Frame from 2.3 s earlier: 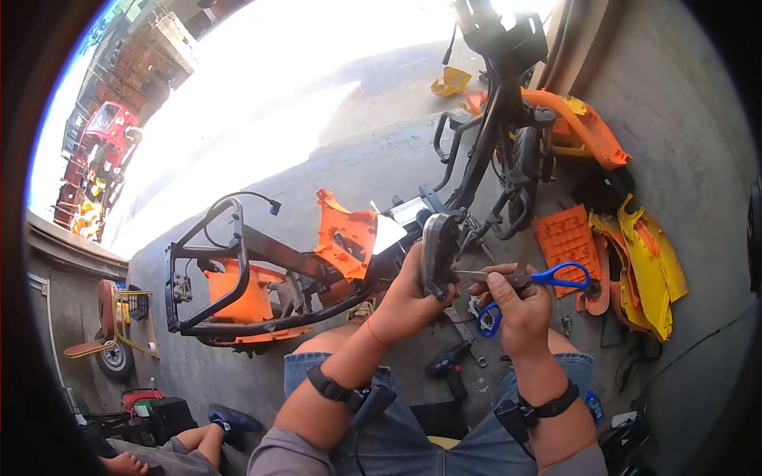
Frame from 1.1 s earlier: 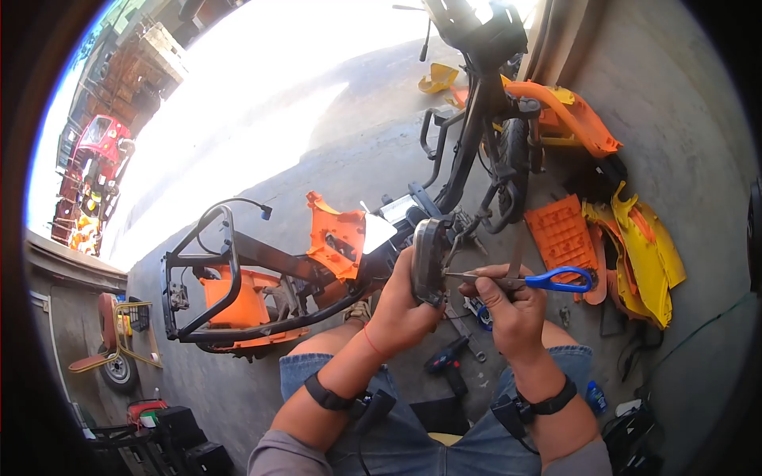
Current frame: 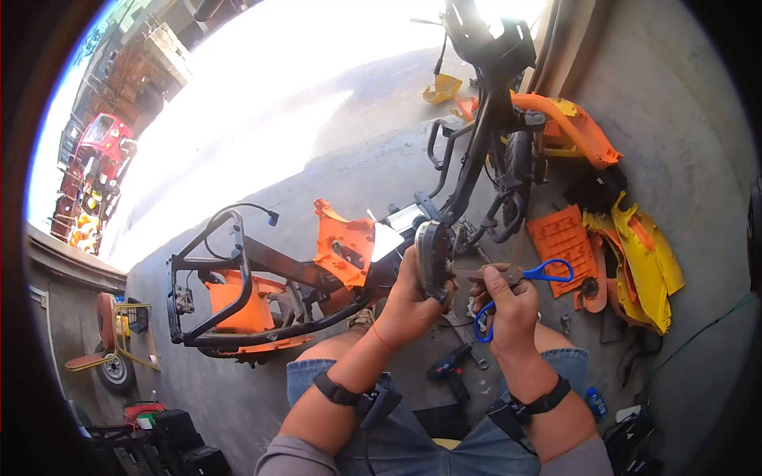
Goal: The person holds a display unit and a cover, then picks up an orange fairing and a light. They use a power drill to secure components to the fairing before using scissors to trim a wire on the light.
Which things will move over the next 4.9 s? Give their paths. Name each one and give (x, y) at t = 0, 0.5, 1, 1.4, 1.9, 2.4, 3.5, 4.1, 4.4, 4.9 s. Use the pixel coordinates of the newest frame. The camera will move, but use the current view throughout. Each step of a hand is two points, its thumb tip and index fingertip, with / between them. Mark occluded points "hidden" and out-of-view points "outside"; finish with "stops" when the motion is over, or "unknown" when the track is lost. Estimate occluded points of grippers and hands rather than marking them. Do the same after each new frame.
black oblong light unit: (433, 261) (433, 265) (440, 270) (431, 305) (436, 262) (438, 268) (432, 289) (439, 269) stops
blue-handled scissors: (516, 276) (513, 275) (527, 284) (499, 342) (515, 277) (507, 276) (506, 317) (524, 277) (523, 275) (519, 297)
left hand: (452, 286)/(440, 252) (449, 287)/(434, 246) (448, 297)/(440, 254) (432, 311)/(449, 305) (451, 295)/(440, 253) (451, 292)/(436, 252) (444, 288)/(453, 292) (461, 288)/(452, 261) (462, 290)/(453, 258) (452, 295)/(449, 267)
right hand: (490, 269)/(484, 270) (491, 269)/(484, 270) (488, 283)/(487, 276) (480, 323)/(476, 318) (492, 275)/(485, 272) (493, 268)/(484, 271) (480, 301)/(477, 299) (495, 274)/(489, 273) (496, 273)/(489, 272) (483, 292)/(483, 285)

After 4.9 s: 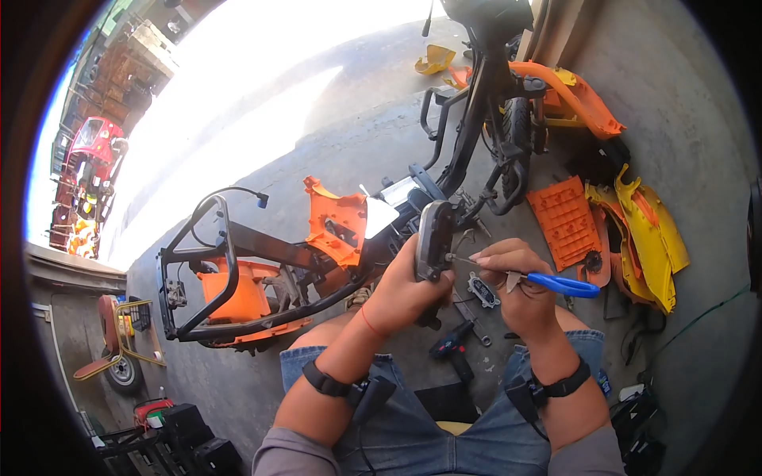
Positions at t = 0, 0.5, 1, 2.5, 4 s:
blue-handled scissors: (524, 277) (532, 255) (524, 250) (511, 267) (513, 253)
left hand: (449, 275)/(445, 243) (460, 270)/(457, 245) (464, 278)/(450, 233) (455, 271)/(455, 245) (440, 245)/(448, 242)
right hand: (484, 271)/(484, 264) (501, 256)/(498, 255) (500, 253)/(488, 245) (471, 257)/(470, 250) (481, 240)/(474, 240)

